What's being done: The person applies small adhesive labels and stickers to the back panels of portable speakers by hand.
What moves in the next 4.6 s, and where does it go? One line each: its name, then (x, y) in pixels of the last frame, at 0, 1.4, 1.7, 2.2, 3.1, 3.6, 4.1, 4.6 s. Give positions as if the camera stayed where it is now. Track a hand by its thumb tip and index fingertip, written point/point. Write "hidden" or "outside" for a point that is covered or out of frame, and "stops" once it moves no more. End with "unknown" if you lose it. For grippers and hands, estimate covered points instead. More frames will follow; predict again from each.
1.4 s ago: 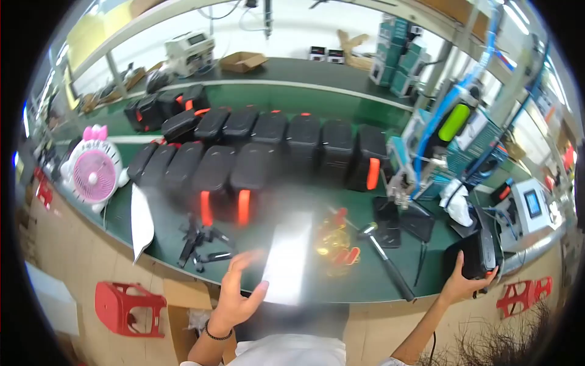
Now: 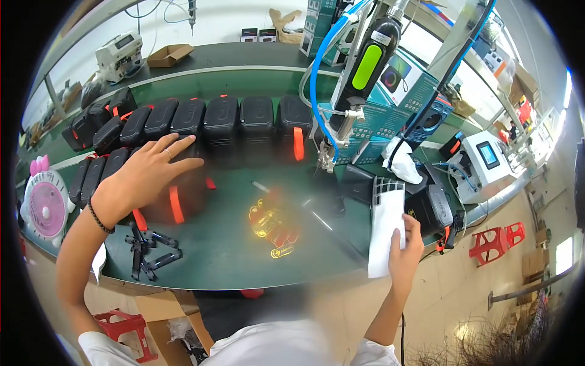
black portable speaker with orange strap: (181, 181) (223, 253) (214, 256) (214, 256) (217, 255) (220, 262) stops
white sheet of black labels: (387, 227) (382, 215) stops
dark glossy display cover strip: hidden hidden hidden (123, 266) (180, 219) (187, 225) (188, 224) (196, 225)
left hand: (162, 179)/(196, 161) (207, 222)/(211, 210) (172, 269)/(163, 250) (177, 270)/(171, 264) (197, 254)/(192, 226) (207, 248)/(214, 228) (203, 246)/(213, 232) (204, 250)/(218, 236)
right hand: (397, 233)/(404, 218) (280, 213)/(283, 207) (294, 223)/(293, 214) (255, 251)/(248, 228) (247, 239)/(226, 228) (245, 241)/(224, 232) (250, 246)/(226, 236) (251, 250)/(228, 239)

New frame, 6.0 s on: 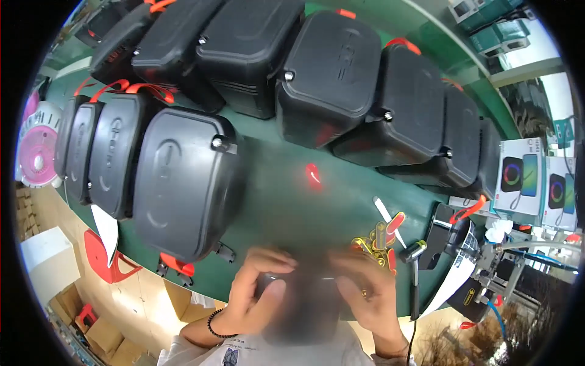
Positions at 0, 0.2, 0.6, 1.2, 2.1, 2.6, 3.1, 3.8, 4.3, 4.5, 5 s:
black portable speaker with orange strap: (303, 300) (300, 298) (305, 302) (309, 321) stops
gold and black oval logo badge: hidden hidden (398, 236) (384, 209) (404, 247) (399, 264) hidden hidden hidden (389, 250) (386, 249)
left hand: (278, 286)/(286, 270) (273, 278)/(288, 263) (268, 258)/(277, 251) (271, 313)/(262, 291) (389, 265)/(403, 253) (380, 273)/(394, 262) (379, 270)/(384, 261) (378, 271)/(384, 261) (373, 265)/(375, 263) (367, 259)/(369, 253) (307, 186)/(307, 178)
right hand: (335, 284)/(333, 262) (323, 277)/(327, 258) (347, 266)/(358, 252) (388, 213)/(400, 201) (394, 247)/(406, 230) (379, 268)/(402, 248) (374, 256)/(395, 247) (373, 252)/(393, 245) (371, 253)/(388, 246) (375, 261)/(398, 249) (375, 256)/(398, 245)

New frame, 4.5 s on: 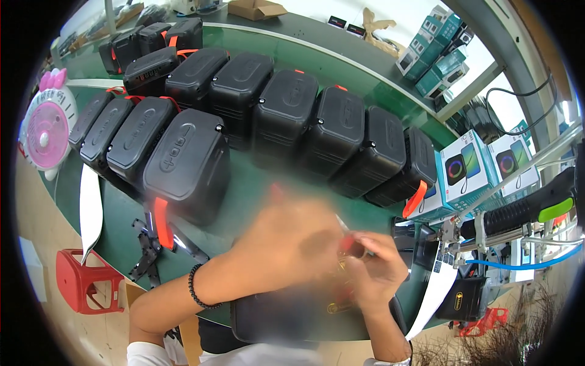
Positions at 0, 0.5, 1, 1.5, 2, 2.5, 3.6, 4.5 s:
black portable speaker with orange strap: (274, 302) (274, 302) (274, 302) (274, 302) (274, 302) (272, 295) (271, 297) (274, 287)
gold and black oval logo badge: (351, 247) (349, 248) (330, 249) (326, 250) (320, 251) (308, 279) (293, 310) (299, 298)
left hand: (329, 246)/(329, 238) (275, 201)/(274, 195) (278, 194)/(283, 187) (274, 189)/(292, 174) (277, 187)/(290, 179) (244, 287)/(251, 256) (273, 322)/(269, 315) (262, 297)/(251, 240)
right hand: (342, 261)/(358, 240) (340, 258)/(358, 239) (328, 262)/(336, 250) (324, 263)/(331, 251) (322, 265)/(326, 253) (318, 291)/(318, 273) (317, 319)/(301, 316) (310, 312)/(292, 302)

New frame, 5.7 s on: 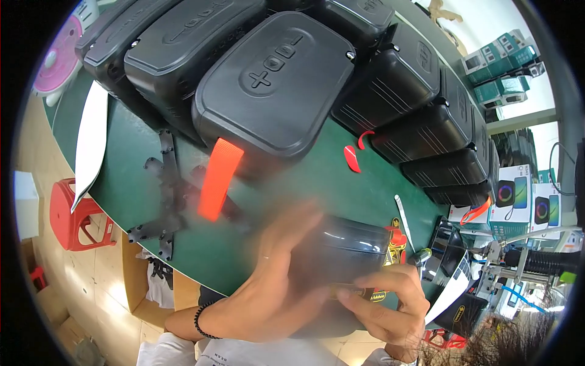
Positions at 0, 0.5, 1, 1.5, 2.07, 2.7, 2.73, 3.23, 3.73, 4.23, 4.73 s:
black portable speaker with orange strap: (334, 277) (329, 278) (329, 276) (328, 277) (327, 272) (342, 240) (346, 239) (378, 279) stops
white sheet of black labels: (452, 289) (452, 289) (452, 289) (452, 289) (452, 289) (452, 289) (439, 297) (421, 325) (393, 338) (387, 334) (371, 340)
gold and black oval logo badge: (336, 293) (339, 291) (334, 292) (331, 286) (328, 279) hidden hidden hidden hidden hidden hidden
left hand: (320, 290)/(318, 213) (315, 291)/(311, 211) (312, 295)/(303, 211) (326, 292)/(302, 201) (304, 313)/(288, 224) (312, 210)/(305, 150) (320, 203)/(311, 145) (372, 359)/(414, 299) (361, 347)/(388, 325) (356, 340)/(383, 318) (355, 353)/(374, 327)
right hand: (345, 304)/(341, 298) (351, 290)/(391, 248) (346, 292)/(385, 248) (339, 290)/(383, 225) (333, 293)/(382, 238) (444, 297)/(463, 298) (448, 300)/(466, 304) (401, 346)/(442, 327) (368, 348)/(389, 345) (373, 351)/(386, 356) (422, 312)/(428, 293)

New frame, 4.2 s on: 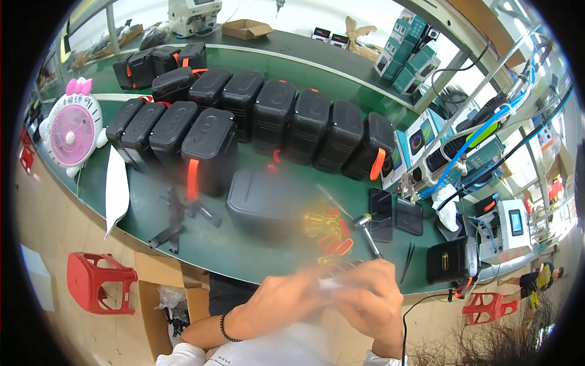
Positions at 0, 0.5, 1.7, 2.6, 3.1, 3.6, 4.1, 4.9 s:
black portable speaker with orange strap: (265, 203) (265, 203) (265, 203) (265, 203) (275, 200) (445, 254) (439, 278) (438, 267)
white sheet of black labels: (336, 279) (339, 298) (327, 313) (322, 314) (240, 288) (247, 259) (255, 260) (274, 256)
left hand: (321, 298)/(328, 267) (333, 318)/(336, 286) (322, 333)/(330, 304) (309, 335)/(318, 305) (234, 314)/(204, 267) (235, 271)/(210, 226) (246, 267)/(229, 225) (268, 243)/(260, 198)
right hand: (333, 298)/(336, 292) (319, 229)/(314, 213) (279, 197)/(281, 189) (274, 186)/(272, 172) (270, 235)/(294, 167) (411, 278)/(460, 228) (424, 269)/(437, 253) (381, 216)/(393, 210)

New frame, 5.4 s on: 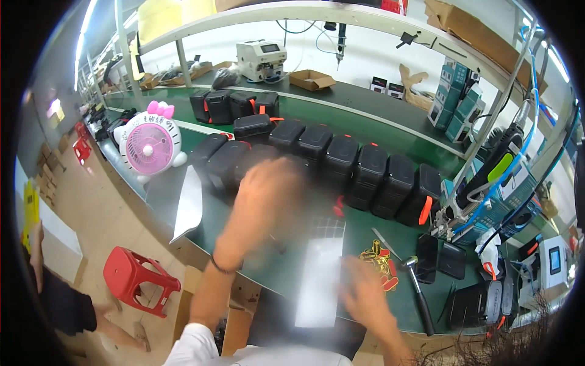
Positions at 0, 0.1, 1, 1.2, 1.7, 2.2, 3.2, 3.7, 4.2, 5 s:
black portable speaker with orange strap: (270, 188) (268, 190) (281, 197) (308, 273) (326, 271) (320, 270) stops
white sheet of black labels: (320, 273) (318, 272) (303, 280) (316, 233) stops
gold and black oval logo badge: hidden hidden hidden hidden hidden hidden (368, 253) (368, 251) (369, 244) (400, 242)
red adhesive backing film: hidden hidden hidden hidden hidden hidden hidden (367, 252) (360, 239) (347, 215)
left hand: (271, 201)/(298, 182) (267, 190)/(302, 176) (274, 222)/(283, 158) (307, 249)/(312, 228) (331, 239)/(320, 242) (364, 235)/(366, 223) (358, 257)/(361, 249) (355, 258)/(360, 250) (351, 261)/(355, 252) (338, 228)/(338, 221)
right hand: (340, 284)/(346, 261) (325, 288)/(330, 263) (305, 285)/(320, 259) (343, 292)/(352, 278) (366, 272)/(370, 260) (387, 258)/(389, 237) (358, 267)/(368, 248) (361, 262)/(370, 247) (362, 261)/(370, 247) (393, 249)/(407, 235)

